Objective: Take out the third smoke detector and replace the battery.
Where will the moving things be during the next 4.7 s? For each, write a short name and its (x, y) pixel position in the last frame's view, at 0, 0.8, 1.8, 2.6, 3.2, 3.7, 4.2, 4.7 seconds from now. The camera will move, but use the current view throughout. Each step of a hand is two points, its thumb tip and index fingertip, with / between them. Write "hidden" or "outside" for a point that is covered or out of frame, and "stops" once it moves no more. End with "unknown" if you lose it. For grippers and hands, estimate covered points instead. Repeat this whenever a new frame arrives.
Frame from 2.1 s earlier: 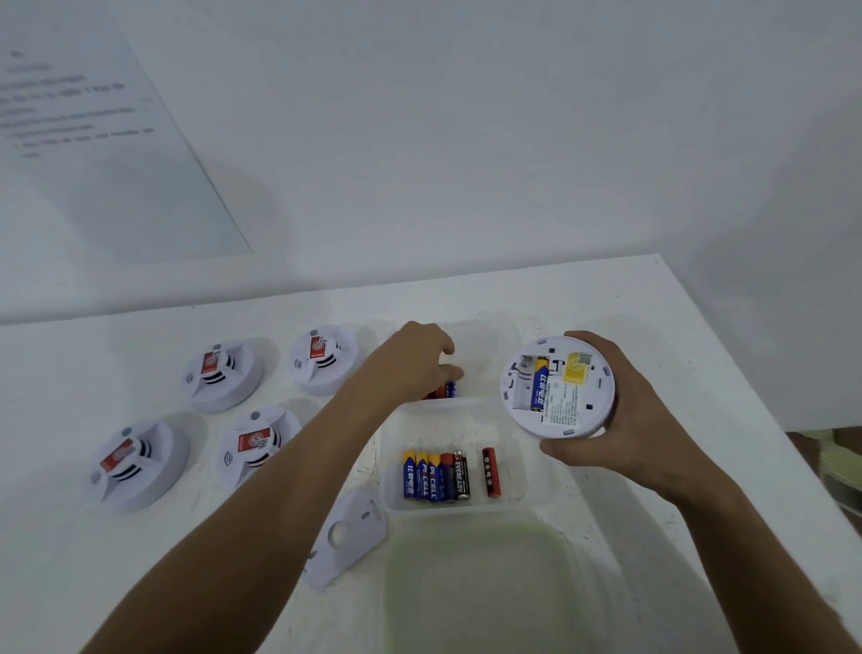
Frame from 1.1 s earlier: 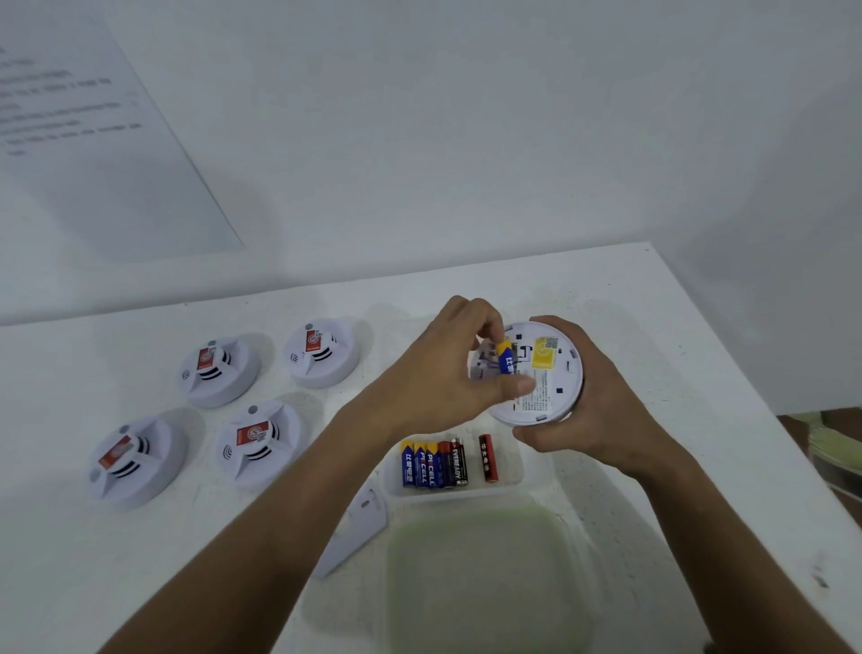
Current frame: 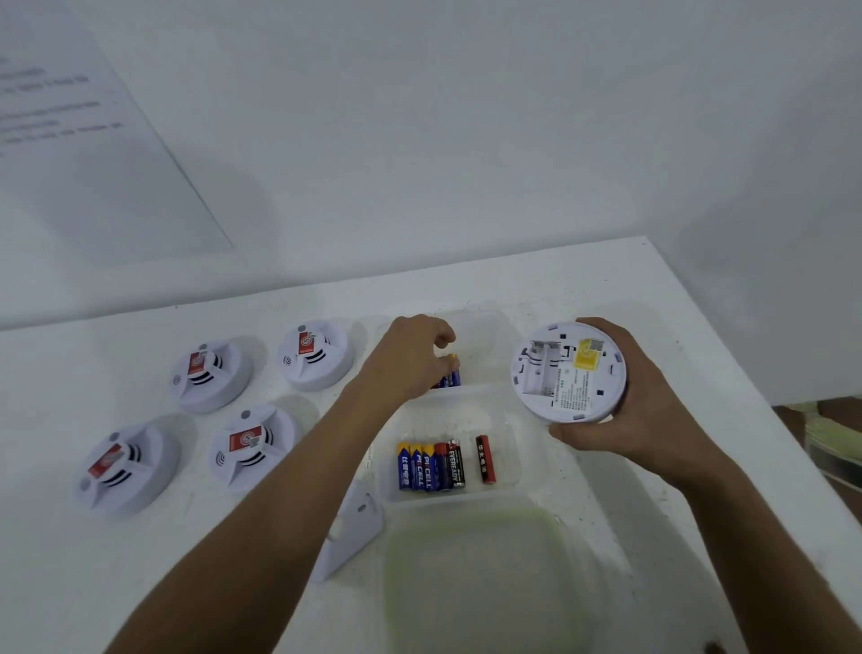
white round smoke detector: (568, 372) (589, 428) (530, 432) (542, 426) (546, 433) (526, 429) (500, 428) (464, 440)
red and black battery: (485, 458) (485, 439) (511, 447) (522, 431) (528, 436) (503, 434) (474, 436) (438, 451)
red and blue battery: (443, 465) (443, 465) (443, 465) (443, 465) (442, 461) (459, 419) (455, 438) (420, 448)
left hand: (457, 356)/(451, 334) (494, 440)/(492, 430) (514, 520)/(510, 384) (450, 460)/(441, 424) (452, 456)/(442, 426) (467, 419)/(470, 393) (465, 453)/(454, 401) (431, 454)/(400, 387)
right hand: (556, 433)/(562, 333) (578, 500)/(585, 380) (523, 504)/(522, 375) (535, 498)/(534, 376) (541, 503)/(538, 387) (518, 502)/(516, 380) (494, 501)/(491, 379) (466, 515)/(453, 389)

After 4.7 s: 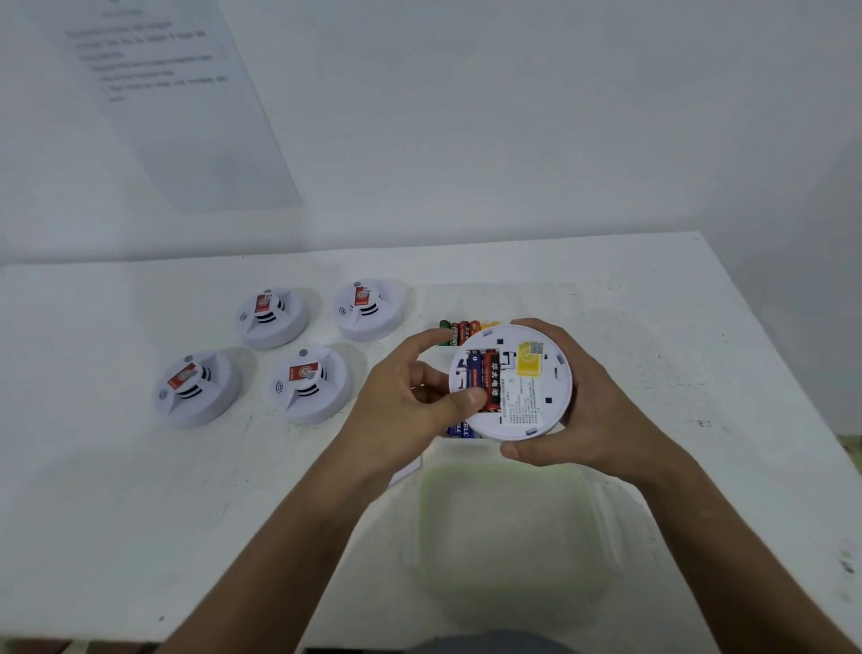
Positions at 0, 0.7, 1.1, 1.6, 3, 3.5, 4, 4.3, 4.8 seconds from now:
white round smoke detector: (510, 383) (489, 390) (429, 395) (254, 401) (112, 403) (123, 392) (113, 406) (117, 405) (120, 401)
white plastic cover plate: (405, 471) (375, 463) (300, 448) (186, 402) (58, 402) hidden hidden hidden hidden
red and black battery: (492, 380) (471, 391) (411, 395) hidden hidden hidden hidden hidden hidden
red and blue battery: (475, 376) (453, 393) (392, 399) hidden hidden hidden hidden hidden hidden
left hand: (482, 388)/(459, 327) (392, 495)/(362, 434) (320, 488)/(292, 438) (208, 449)/(229, 371) (46, 429)/(91, 343) (82, 454)/(101, 345) (78, 464)/(105, 360) (83, 464)/(108, 360) (89, 459)/(110, 356)
right hand: (506, 449)/(505, 336) (488, 463)/(477, 343) (427, 470)/(417, 351) (253, 471)/(249, 349) (130, 463)/(141, 345) (129, 455)/(154, 347) (131, 457)/(133, 352) (131, 459)/(137, 354) (132, 455)/(141, 349)

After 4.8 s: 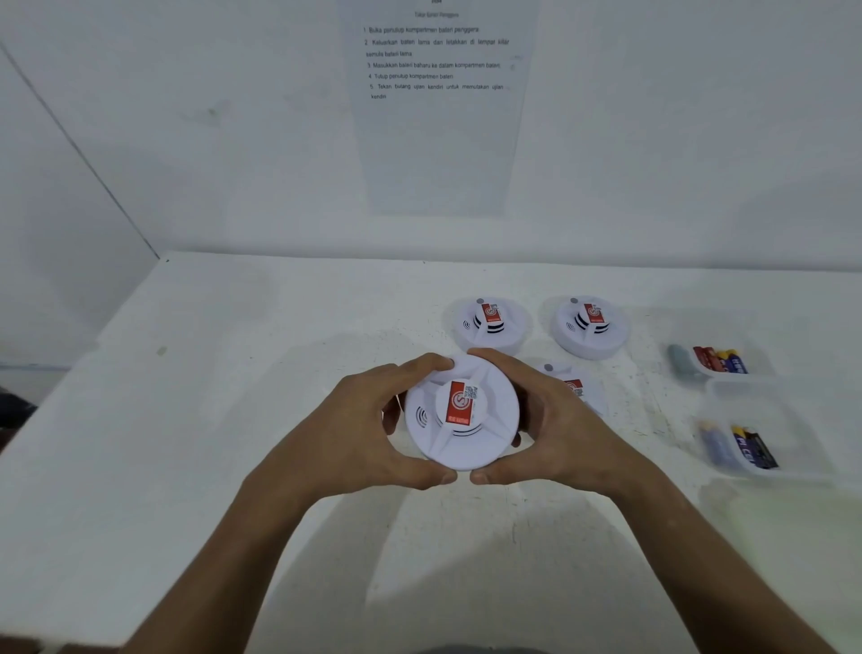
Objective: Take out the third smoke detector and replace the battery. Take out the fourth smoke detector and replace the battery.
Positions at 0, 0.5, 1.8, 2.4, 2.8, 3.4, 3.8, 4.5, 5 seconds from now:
white round smoke detector: (462, 411) (466, 407) (468, 400) (468, 398) (464, 399) (446, 362) (403, 306) (391, 322) (386, 324)
left hand: (454, 473)/(454, 363) (457, 467)/(453, 349) (464, 456)/(456, 351) (464, 454)/(451, 345) (462, 453)/(449, 345) (438, 411)/(437, 315) (405, 345)/(399, 276) (391, 344)/(377, 316) (456, 315)/(443, 261)
right hand: (470, 470)/(462, 357) (475, 465)/(468, 353) (476, 455)/(478, 347) (475, 450)/(478, 346) (472, 457)/(475, 347) (450, 412)/(452, 313) (415, 348)/(415, 276) (399, 354)/(403, 315) (476, 327)/(492, 269)

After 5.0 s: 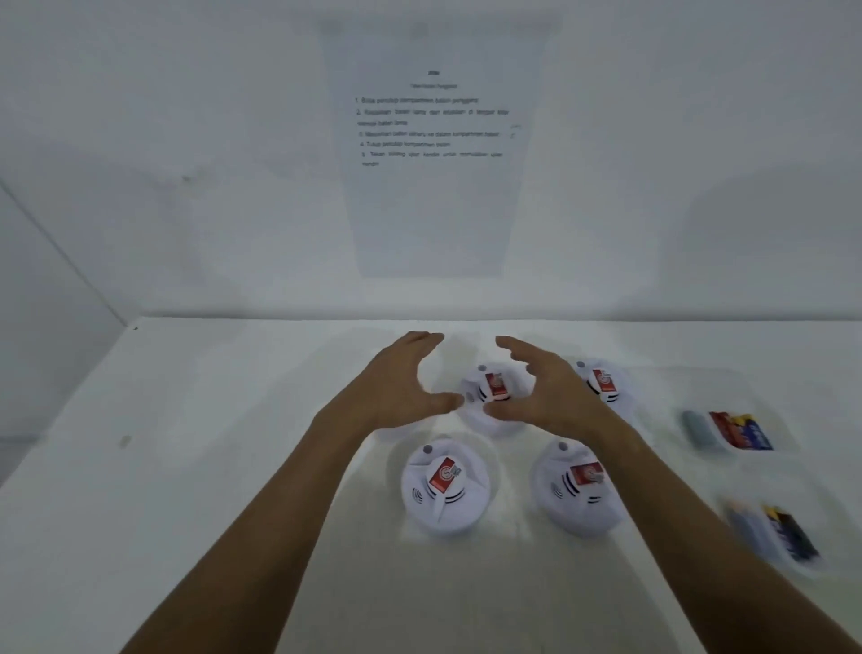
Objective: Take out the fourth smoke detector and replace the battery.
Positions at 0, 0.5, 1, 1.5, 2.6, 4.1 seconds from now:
white round smoke detector: (494, 395) (500, 396) (627, 420) (777, 472) outside outside
white plastic cover plate: hidden hidden (599, 413) (760, 464) (722, 614) (746, 606)
right hand: (484, 407)/(496, 338) (499, 443)/(504, 377) (611, 486)/(618, 365) (788, 566)/(764, 403) outside outside

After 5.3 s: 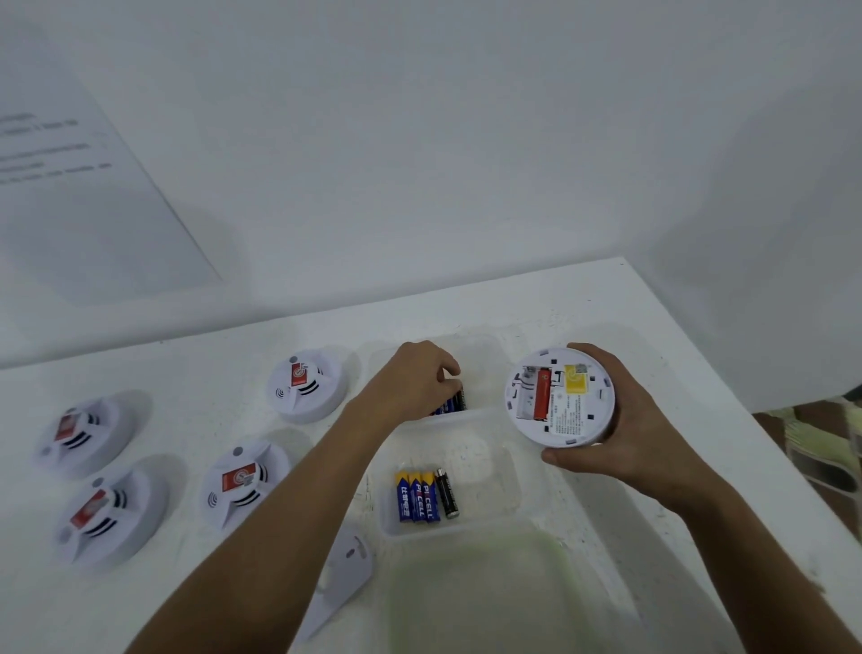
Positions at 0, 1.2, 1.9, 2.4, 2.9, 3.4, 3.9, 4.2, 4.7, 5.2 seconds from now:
white round smoke detector: (560, 396) (538, 387) (571, 392) (569, 408) (576, 457) (565, 462) (526, 456) (527, 443) (521, 439) (531, 451)
red battery: (541, 394) (512, 373) (472, 393) stops
black Eveready battery: (446, 494) (446, 494) (446, 494) (446, 494) (451, 501) (458, 445) (503, 456) (508, 449) (503, 447) (513, 452)
left hand: (458, 377)/(456, 367) (538, 378)/(508, 358) (480, 374)/(472, 362) (459, 422)/(445, 412) (460, 493)/(432, 468) (461, 433)/(456, 409) (506, 435)/(504, 405) (520, 530)/(506, 401) (506, 509)/(491, 401) (446, 500)/(435, 445)
right hand: (547, 462)/(555, 356) (521, 442)/(531, 342) (555, 453)/(569, 353) (554, 474)/(565, 366) (565, 532)/(569, 409) (555, 542)/(558, 410) (519, 532)/(513, 399) (518, 511)/(516, 389) (520, 512)/(512, 389) (526, 527)/(522, 402)

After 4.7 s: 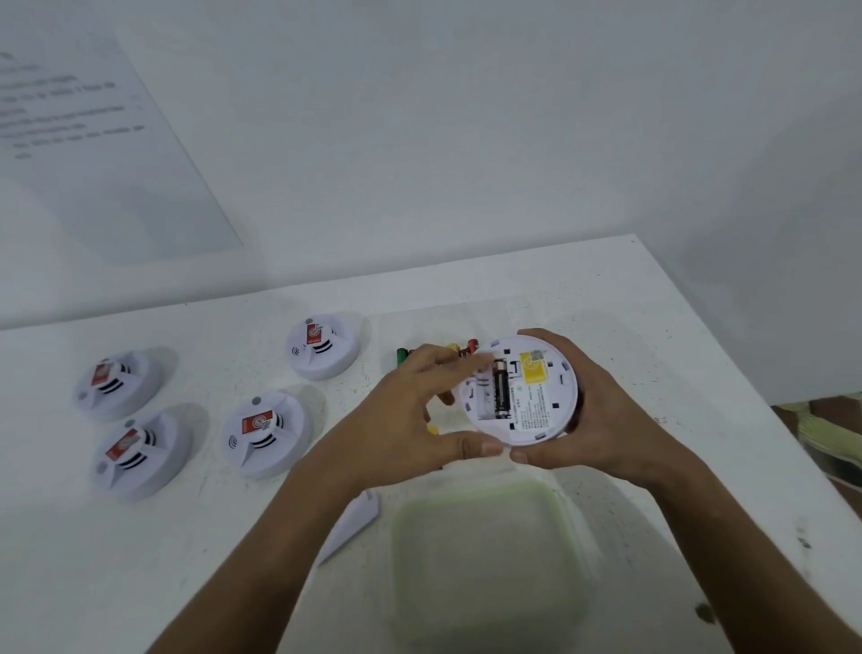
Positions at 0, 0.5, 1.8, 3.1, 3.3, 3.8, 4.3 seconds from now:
white round smoke detector: (520, 390) (529, 401) (469, 414) (427, 448) (412, 449) (312, 467) (264, 462)
white plastic cover plate: (350, 523) (350, 523) hidden (335, 519) (303, 518) (293, 469) (239, 467)
black Eveready battery: (501, 388) (512, 400) (445, 418) (401, 460) (385, 458) hidden hidden
blue and yellow battery: (434, 451) (434, 451) (432, 413) (396, 448) (381, 449) hidden hidden
left hand: (502, 444)/(493, 351) (448, 449)/(440, 400) (432, 443)/(430, 422) (348, 556)/(317, 518) (324, 557)/(286, 513) (300, 527)/(289, 436) (234, 523)/(245, 428)
right hand: (517, 455)/(514, 343) (521, 469)/(523, 357) (463, 484)/(458, 373) (431, 530)/(409, 403) (418, 531)/(396, 403) (311, 547)/(300, 409) (256, 548)/(257, 406)

